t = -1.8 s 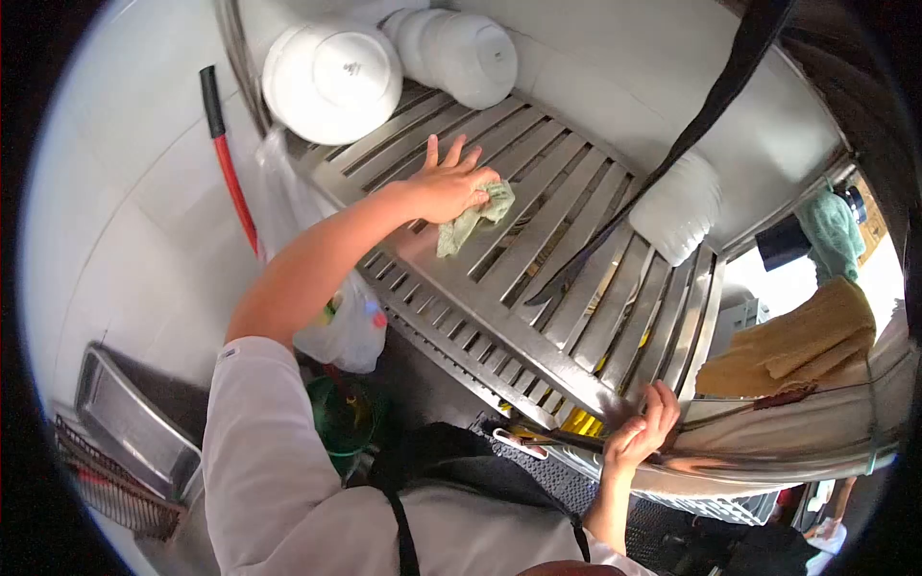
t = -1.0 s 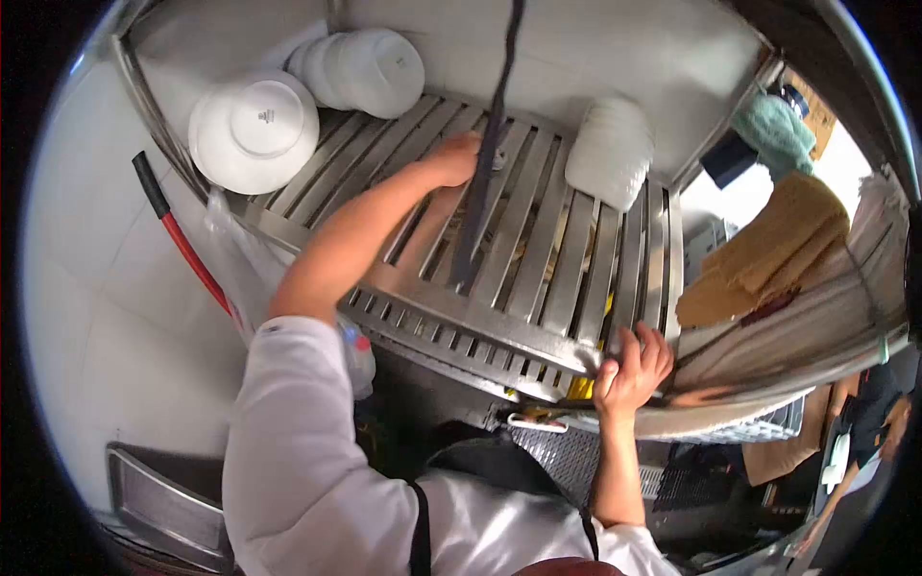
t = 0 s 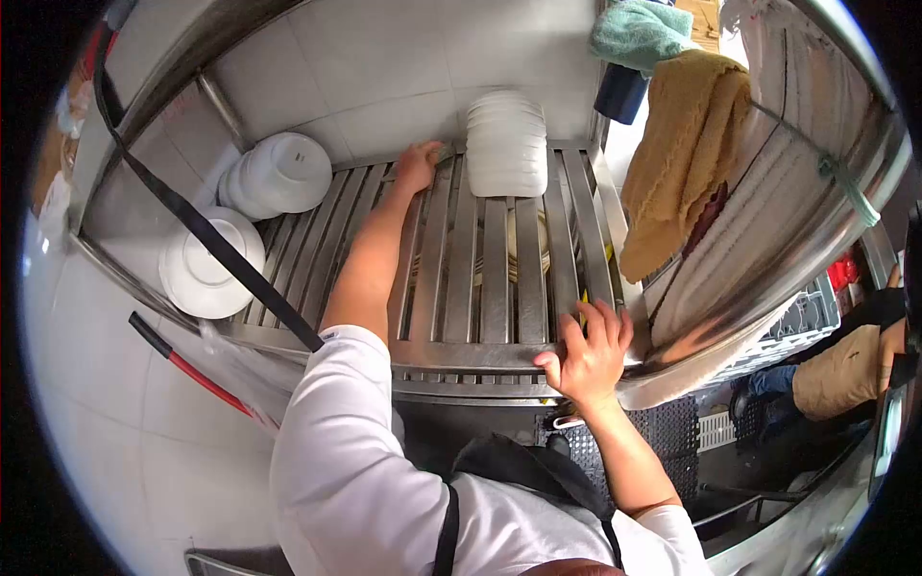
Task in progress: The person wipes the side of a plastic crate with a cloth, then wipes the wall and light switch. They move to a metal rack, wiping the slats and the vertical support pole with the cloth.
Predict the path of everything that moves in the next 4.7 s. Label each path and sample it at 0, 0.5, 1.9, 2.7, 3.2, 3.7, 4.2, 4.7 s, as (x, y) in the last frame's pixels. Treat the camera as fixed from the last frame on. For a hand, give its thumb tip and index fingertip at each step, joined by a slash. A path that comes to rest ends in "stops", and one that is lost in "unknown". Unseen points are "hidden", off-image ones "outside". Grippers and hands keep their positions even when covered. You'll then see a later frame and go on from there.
small light green cloth: (442, 151) (456, 258) hidden (590, 232) (601, 264) (612, 306) (624, 360) (585, 381)
left hand: (433, 151)/(436, 143) (439, 279)/(443, 278) (566, 306)/(579, 301) (601, 233)/(607, 225) (590, 240)/(597, 236) (589, 212)/(592, 202) (572, 372)/(589, 366) (536, 428)/(551, 350)
right hand: (531, 353)/(569, 319) (533, 354)/(566, 323) (547, 372)/(571, 324) (559, 396)/(578, 343) (555, 395)/(574, 346) (555, 392)/(579, 345) (606, 435)/(618, 384) (565, 400)/(602, 346)

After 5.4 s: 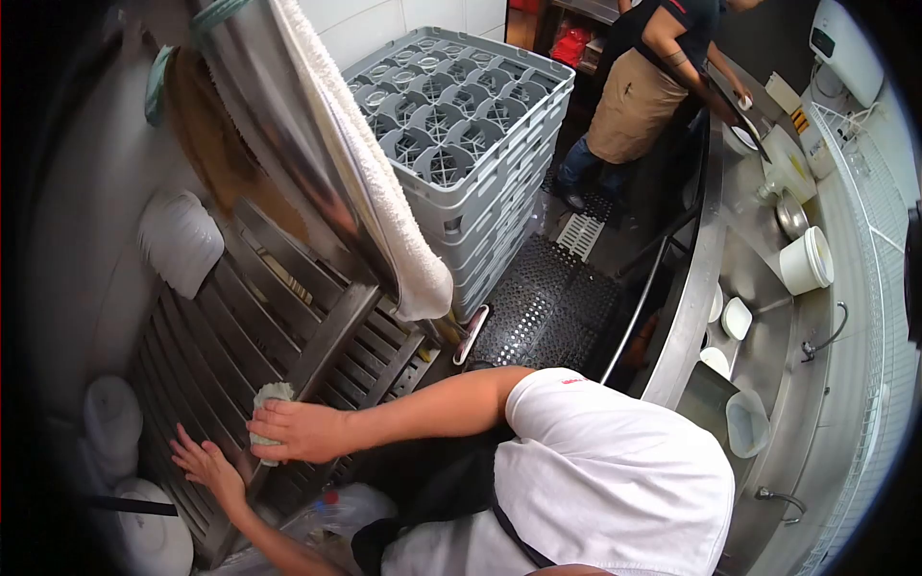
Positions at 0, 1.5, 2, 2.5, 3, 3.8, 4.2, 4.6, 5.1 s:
small light green cloth: (271, 418) (328, 188) (362, 241) (275, 123) (361, 280) (396, 253) (319, 302) (312, 356) (347, 335)
right hand: (289, 461)/(260, 446) (319, 223)/(272, 198) (352, 263)/(323, 253) (262, 161)/(285, 50) (365, 279)/(361, 240) (379, 263)/(389, 224) (289, 296)/(254, 269) (321, 377)/(292, 339) (353, 348)/(320, 342)

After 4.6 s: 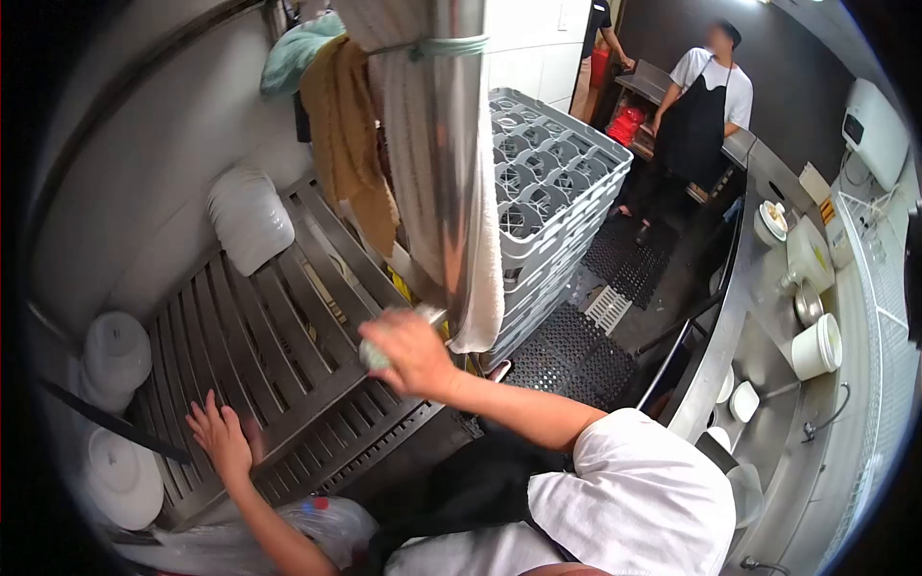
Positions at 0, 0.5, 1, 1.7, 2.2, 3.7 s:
small light green cloth: (376, 354) (410, 345) (311, 414) (388, 361) (297, 420) (408, 341)
right hand: (377, 376)/(364, 334) (410, 358)/(386, 345) (330, 435)/(298, 427) (385, 373)/(363, 357) (318, 443)/(282, 432) (394, 382)/(386, 348)

